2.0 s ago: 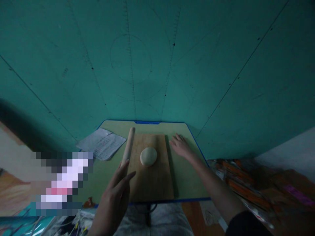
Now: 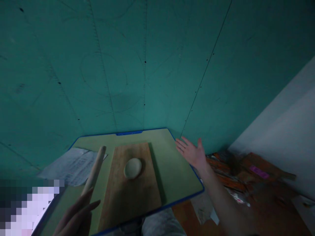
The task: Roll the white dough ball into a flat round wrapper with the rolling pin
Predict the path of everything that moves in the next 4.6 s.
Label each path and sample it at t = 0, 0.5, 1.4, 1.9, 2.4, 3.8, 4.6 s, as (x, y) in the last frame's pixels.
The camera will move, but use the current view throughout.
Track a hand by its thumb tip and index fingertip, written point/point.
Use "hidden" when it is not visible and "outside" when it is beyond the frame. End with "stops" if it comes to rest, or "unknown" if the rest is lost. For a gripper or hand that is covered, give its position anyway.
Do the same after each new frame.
wooden rolling pin: (92, 184) (96, 182) (130, 182) (133, 171) (133, 185) (133, 179) (165, 163)
white dough ball: (132, 168) (132, 168) (132, 168) (132, 166) (131, 166) (131, 166) (134, 161)
right hand: (185, 142)/(175, 135) (175, 156)/(172, 156) (153, 176)/(153, 172) (150, 162)/(148, 165) (152, 183)/(149, 175) (149, 185)/(149, 166) (173, 170)/(171, 168)

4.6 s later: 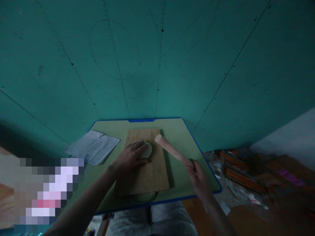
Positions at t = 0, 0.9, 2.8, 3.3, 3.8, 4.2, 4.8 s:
wooden rolling pin: (178, 156) (180, 153) hidden hidden hidden (162, 141) (145, 156)
white dough ball: (146, 150) (148, 148) (147, 158) stops
left hand: (146, 160)/(149, 145) (152, 155)/(155, 148) (136, 177)/(137, 164) (140, 174)/(141, 163) (140, 179)/(142, 166) (109, 164)/(111, 153) (128, 156)/(131, 158)

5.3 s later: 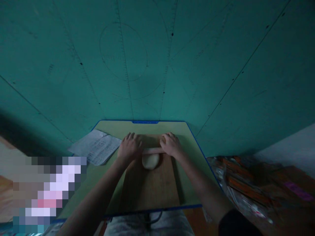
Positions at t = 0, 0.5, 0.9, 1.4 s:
wooden rolling pin: (150, 151) (148, 163) (147, 153) (149, 162)
left hand: (140, 142)/(140, 139) (138, 164)/(141, 152) (137, 148)/(138, 140) (140, 175)/(145, 159)
right hand: (161, 140)/(161, 138) (160, 162)/(160, 156) (157, 141)/(159, 140) (163, 153)/(162, 151)

